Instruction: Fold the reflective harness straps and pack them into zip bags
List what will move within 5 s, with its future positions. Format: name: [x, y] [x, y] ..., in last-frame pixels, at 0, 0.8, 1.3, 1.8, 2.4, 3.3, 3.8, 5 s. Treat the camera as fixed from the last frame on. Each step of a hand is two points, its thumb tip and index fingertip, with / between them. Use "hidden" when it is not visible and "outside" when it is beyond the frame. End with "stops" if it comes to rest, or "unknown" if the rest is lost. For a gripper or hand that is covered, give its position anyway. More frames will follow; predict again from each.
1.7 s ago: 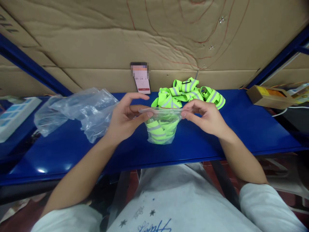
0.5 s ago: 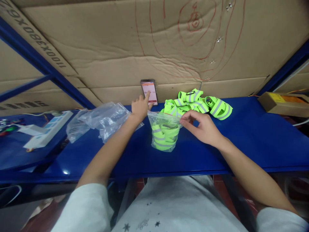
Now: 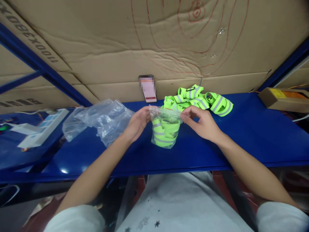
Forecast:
clear zip bag with folded harness: [165, 128] [165, 135] [164, 133] [165, 136] [166, 140] [173, 141] [172, 144] [172, 145]
left hand: [145, 109]/[157, 109] [158, 126]/[157, 120] [152, 119]/[155, 117] [157, 123]/[157, 122] [161, 133]/[163, 129] [172, 148]/[174, 132] [174, 148]/[175, 136] [181, 163]/[181, 135]
right hand: [181, 117]/[181, 118] [179, 124]/[180, 126] [180, 122]/[181, 124] [177, 126]/[179, 126] [177, 132]/[177, 133] [176, 136]/[178, 134] [176, 138]/[176, 137] [176, 139]/[174, 140]

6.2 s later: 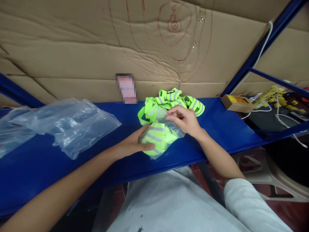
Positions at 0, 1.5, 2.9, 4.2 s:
clear zip bag with folded harness: [159, 136] [215, 106] hidden [216, 107]
neon reflective harness with black buckle: [194, 106] [194, 106] [194, 122] [180, 138]
left hand: [155, 146]/[157, 127] [146, 123]/[153, 121] [159, 150]/[158, 122] [149, 139]/[156, 133]
right hand: [165, 118]/[167, 116] [218, 96]/[222, 94] [197, 94]/[193, 90] unknown

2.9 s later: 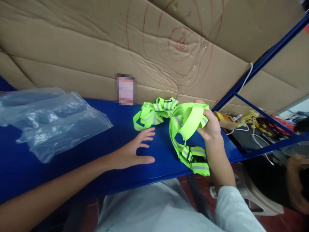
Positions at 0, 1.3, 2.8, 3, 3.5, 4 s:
neon reflective harness with black buckle: [189, 134] [164, 154] [184, 140] [180, 144] [174, 145] [171, 146]
left hand: [154, 159]/[155, 130] [145, 146]/[151, 141] [143, 137]/[142, 130] [148, 141]/[148, 133] [147, 147]/[145, 137] [146, 146]/[146, 138]

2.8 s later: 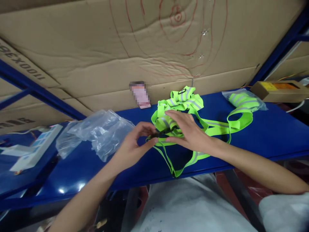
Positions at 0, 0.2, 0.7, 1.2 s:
neon reflective harness with black buckle: [193, 139] [194, 141] [190, 142] [187, 142]
left hand: [157, 137]/[155, 131] [164, 139]/[163, 132] [166, 144]/[162, 136] [164, 144]/[162, 137]
right hand: [166, 138]/[164, 116] [169, 135]/[167, 131] [173, 140]/[171, 142] [172, 140]/[169, 142]

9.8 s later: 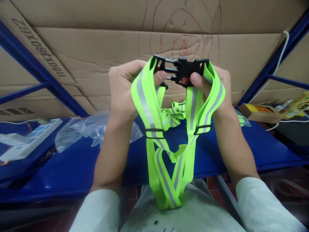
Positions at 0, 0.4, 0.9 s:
left hand: [170, 76]/[159, 73] [172, 80]/[161, 79] [178, 76]/[167, 84]
right hand: [189, 75]/[190, 78] [188, 76]/[190, 80] [178, 80]/[181, 85]

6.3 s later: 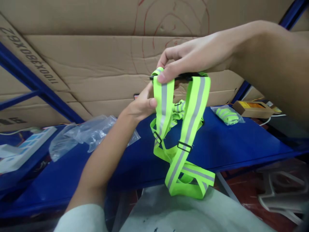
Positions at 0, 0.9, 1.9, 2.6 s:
right hand: [157, 82]/[160, 79] [170, 103]/[155, 71] [169, 75]/[183, 86] [181, 79]/[174, 76]

